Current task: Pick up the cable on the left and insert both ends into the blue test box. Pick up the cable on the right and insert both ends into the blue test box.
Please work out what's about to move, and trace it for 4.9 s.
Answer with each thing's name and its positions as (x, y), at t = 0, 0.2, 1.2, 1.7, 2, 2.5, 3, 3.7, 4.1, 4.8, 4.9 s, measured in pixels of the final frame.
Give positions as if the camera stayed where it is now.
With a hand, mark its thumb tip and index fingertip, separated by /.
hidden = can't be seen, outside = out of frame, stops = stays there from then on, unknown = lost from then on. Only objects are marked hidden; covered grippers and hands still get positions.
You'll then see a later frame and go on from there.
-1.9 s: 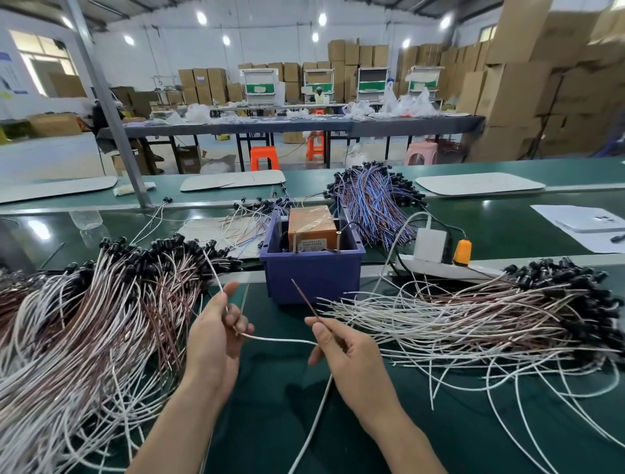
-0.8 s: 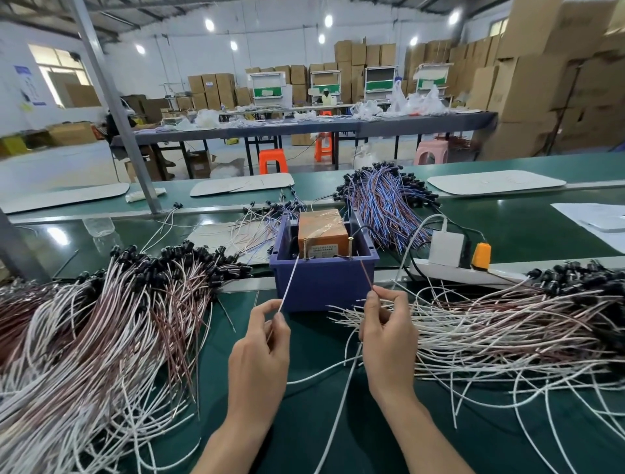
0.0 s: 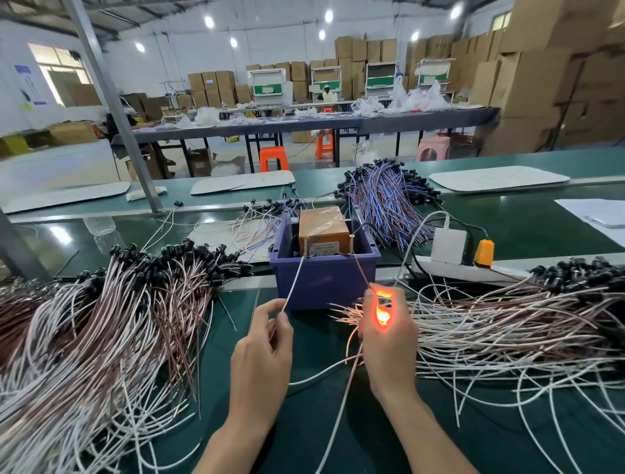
white and brown cable with black lamp: (327, 369) (327, 369) (368, 343) (373, 357) (366, 345) (470, 236) hidden hidden hidden hidden hidden
left hand: (283, 317)/(290, 311) (284, 317)/(290, 310) (365, 364)/(370, 339) (369, 351)/(366, 357) (356, 337)/(353, 351) (443, 243)/(448, 249) (356, 289)/(366, 275) (159, 271)/(150, 266) (140, 277)/(149, 258) (395, 344)/(405, 322) (399, 350)/(411, 329)
right hand: (368, 292)/(365, 295) (368, 292)/(365, 293) (426, 286)/(423, 338) (405, 286)/(419, 340) (478, 291)/(449, 333) (494, 310)/(568, 294) (374, 317)/(374, 275) (334, 314)/(317, 295) (335, 313)/(319, 296) (413, 292)/(367, 290) (399, 293)/(368, 295)

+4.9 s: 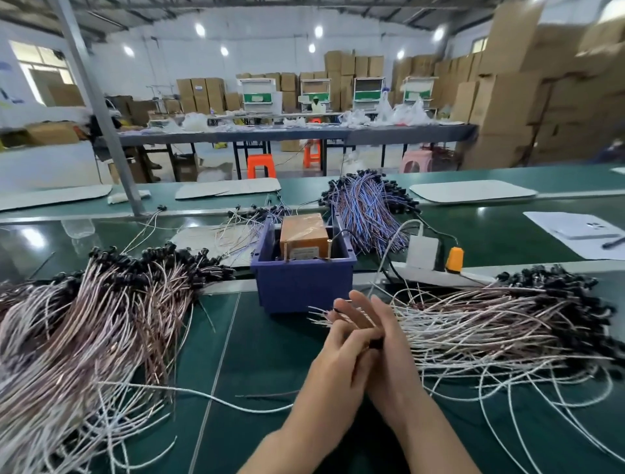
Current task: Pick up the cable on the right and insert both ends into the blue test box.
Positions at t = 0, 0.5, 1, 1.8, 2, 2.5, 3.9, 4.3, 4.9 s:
white and brown cable with black lamp: (287, 407) (336, 346) (315, 322) (310, 300) (305, 309) (295, 328) (306, 361) (299, 362) (296, 364)
left hand: (371, 349)/(382, 329) (330, 349)/(327, 349) (298, 330)/(306, 318) (269, 301)/(292, 319) (255, 297)/(277, 292) (239, 291)/(251, 303) (249, 296)/(245, 320) (247, 301)/(240, 322) (246, 302)/(238, 324)
right hand: (371, 295)/(343, 296) (425, 298)/(410, 289) (314, 323)/(307, 312) (328, 316)/(322, 316) (320, 323)/(314, 323) (312, 329)/(308, 329) (360, 301)/(352, 303) (347, 289)/(341, 290) (345, 287)/(337, 287)

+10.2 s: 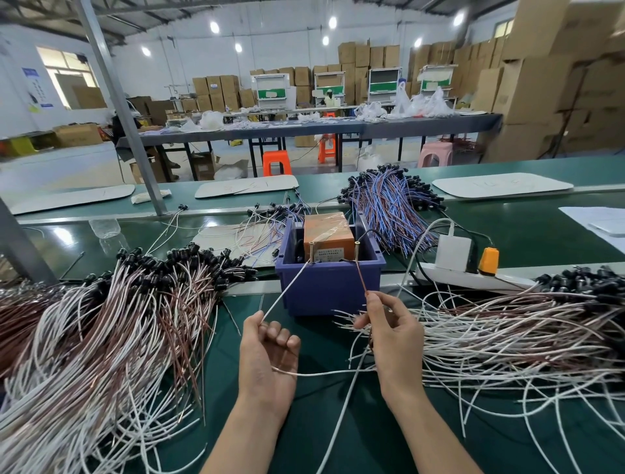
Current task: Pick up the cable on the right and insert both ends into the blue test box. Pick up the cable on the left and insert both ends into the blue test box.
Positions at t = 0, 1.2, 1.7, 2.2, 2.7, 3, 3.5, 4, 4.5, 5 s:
white and brown cable with black lamp: (322, 373) (366, 344) (241, 79) hidden hidden hidden hidden hidden hidden hidden
white and brown cable with black lamp: hidden hidden hidden hidden hidden hidden hidden (247, 317) (304, 382) (272, 331)
left hand: (266, 309)/(262, 331) (359, 345)/(358, 347) (238, 82)/(226, 83) (189, 218)/(182, 227) (175, 266)/(162, 261) (162, 265)/(146, 262) (152, 269)/(153, 268) (326, 285)/(339, 263) (398, 351)/(392, 344) (347, 333)/(344, 328)
right hand: (372, 295)/(365, 295) (459, 299)/(446, 300) (384, 300)/(360, 304) (373, 300)/(348, 312) (380, 302)/(351, 319) (377, 301)/(351, 327) (382, 304)/(354, 328) (409, 297)/(374, 301) (404, 310)/(388, 289) (352, 320)/(336, 312)

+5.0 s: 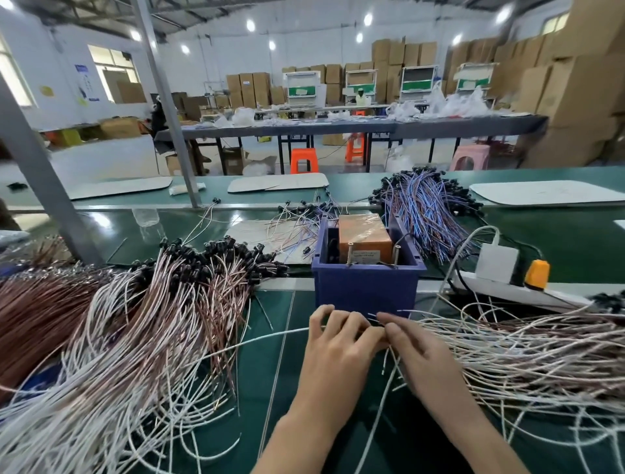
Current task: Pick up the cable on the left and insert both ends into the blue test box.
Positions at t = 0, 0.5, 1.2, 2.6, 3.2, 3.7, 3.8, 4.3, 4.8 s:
white and brown cable with black lamp: (308, 329) (363, 304) (347, 348) (372, 356) stops
left hand: (384, 339)/(380, 333) (339, 307)/(336, 313) (294, 307)/(307, 310) (340, 327)/(330, 359) (346, 329)/(335, 364) (353, 331)/(335, 364) stops
right hand: (390, 326)/(373, 315) (387, 328)/(370, 325) (376, 343)/(359, 345) (408, 306)/(391, 308) (401, 308)/(387, 309) stops

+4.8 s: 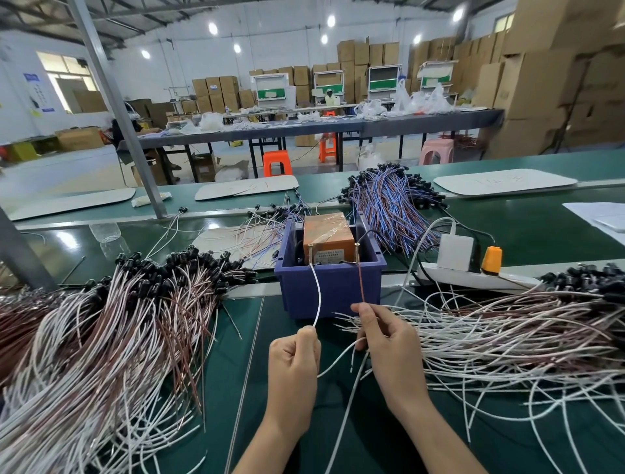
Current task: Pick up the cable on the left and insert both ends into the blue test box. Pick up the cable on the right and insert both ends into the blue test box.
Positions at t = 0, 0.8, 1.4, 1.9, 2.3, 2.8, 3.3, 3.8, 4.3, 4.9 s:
white and brown cable with black lamp: (337, 359) (331, 343) (389, 359) (215, 206) hidden hidden hidden hidden hidden hidden
white and brown cable with black lamp: hidden hidden hidden hidden hidden hidden hidden (162, 247) (393, 347) (393, 362)
left hand: (314, 333)/(298, 368) (251, 316)/(202, 315) (385, 360)/(385, 360) (220, 221)/(236, 223) (202, 103)/(186, 111) (184, 260)/(178, 276) (174, 283)/(171, 284) (170, 251)/(174, 256) (390, 345)/(388, 339) (401, 367)/(404, 353)
right hand: (364, 306)/(350, 307) (409, 299)/(381, 313) (450, 301)/(455, 311) (394, 301)/(366, 297) (370, 317)/(351, 311) (347, 332)/(331, 331) (345, 337)/(330, 340) (353, 332)/(336, 333) (402, 295)/(360, 301) (398, 306)/(395, 289)

